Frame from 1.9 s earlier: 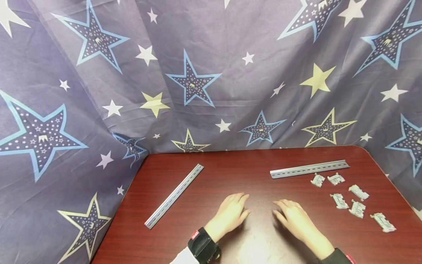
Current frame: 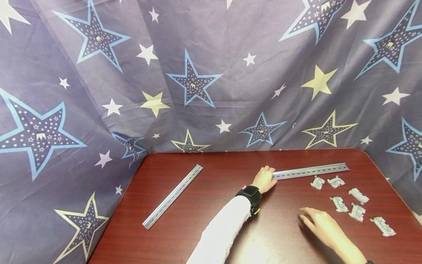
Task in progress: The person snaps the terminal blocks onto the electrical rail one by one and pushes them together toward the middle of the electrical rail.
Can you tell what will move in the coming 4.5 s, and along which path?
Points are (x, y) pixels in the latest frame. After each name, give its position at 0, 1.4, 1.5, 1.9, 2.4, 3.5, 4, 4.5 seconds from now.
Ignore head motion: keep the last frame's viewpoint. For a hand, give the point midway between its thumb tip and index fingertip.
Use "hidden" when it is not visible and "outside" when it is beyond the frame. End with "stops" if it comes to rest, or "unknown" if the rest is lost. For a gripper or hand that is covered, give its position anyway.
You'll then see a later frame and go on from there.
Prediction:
silver slotted metal rail: (310, 172) (307, 172) (304, 172) (294, 172) (279, 173) (264, 181) stops
left hand: (267, 175) (268, 178) (266, 178) (257, 178) (242, 179) (225, 185) stops
right hand: (290, 212) (290, 214) (291, 214) (293, 214) (296, 215) (293, 206) (285, 181) (275, 177)

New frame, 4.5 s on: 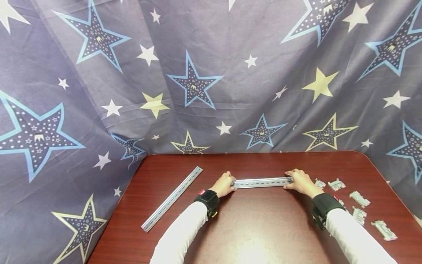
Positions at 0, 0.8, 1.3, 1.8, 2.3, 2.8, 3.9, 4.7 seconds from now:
silver slotted metal rail: (266, 183) (265, 188) (265, 194) (265, 198) stops
left hand: (228, 185) (227, 189) (225, 195) stops
right hand: (276, 179) (277, 188) (278, 195) (278, 199) (279, 199) (291, 187) (309, 185) (307, 185)

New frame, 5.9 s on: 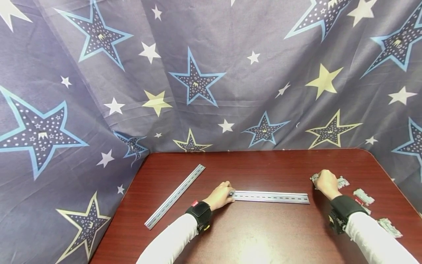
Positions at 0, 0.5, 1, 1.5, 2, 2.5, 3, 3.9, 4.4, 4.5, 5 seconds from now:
gray terminal block: (316, 179) (311, 179) (302, 179) (288, 183) (275, 188) (264, 192) (255, 195) (250, 195) stops
right hand: (310, 182) (303, 177) (293, 177) (280, 181) (268, 185) (257, 189) (249, 193) (244, 193) (243, 192) stops

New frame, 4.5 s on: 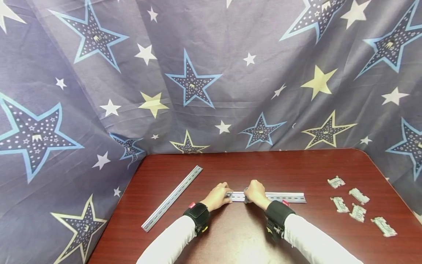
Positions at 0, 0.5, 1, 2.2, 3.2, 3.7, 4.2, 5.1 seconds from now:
right hand: (240, 192) (239, 191) (238, 188) (255, 189) (311, 190) (328, 201) stops

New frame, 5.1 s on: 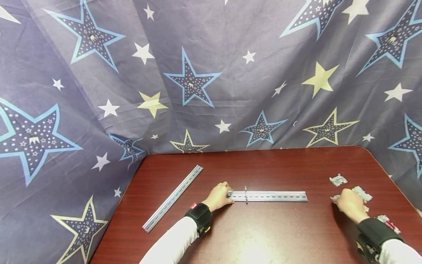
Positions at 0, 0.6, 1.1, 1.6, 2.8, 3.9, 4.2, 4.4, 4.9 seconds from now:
gray terminal block: (336, 200) (336, 200) (336, 202) (329, 200) (301, 191) (276, 190) (270, 191) (267, 191) (261, 194)
right hand: (327, 201) (328, 201) (327, 200) (320, 197) (292, 186) (269, 185) (264, 186) (261, 187) (255, 189)

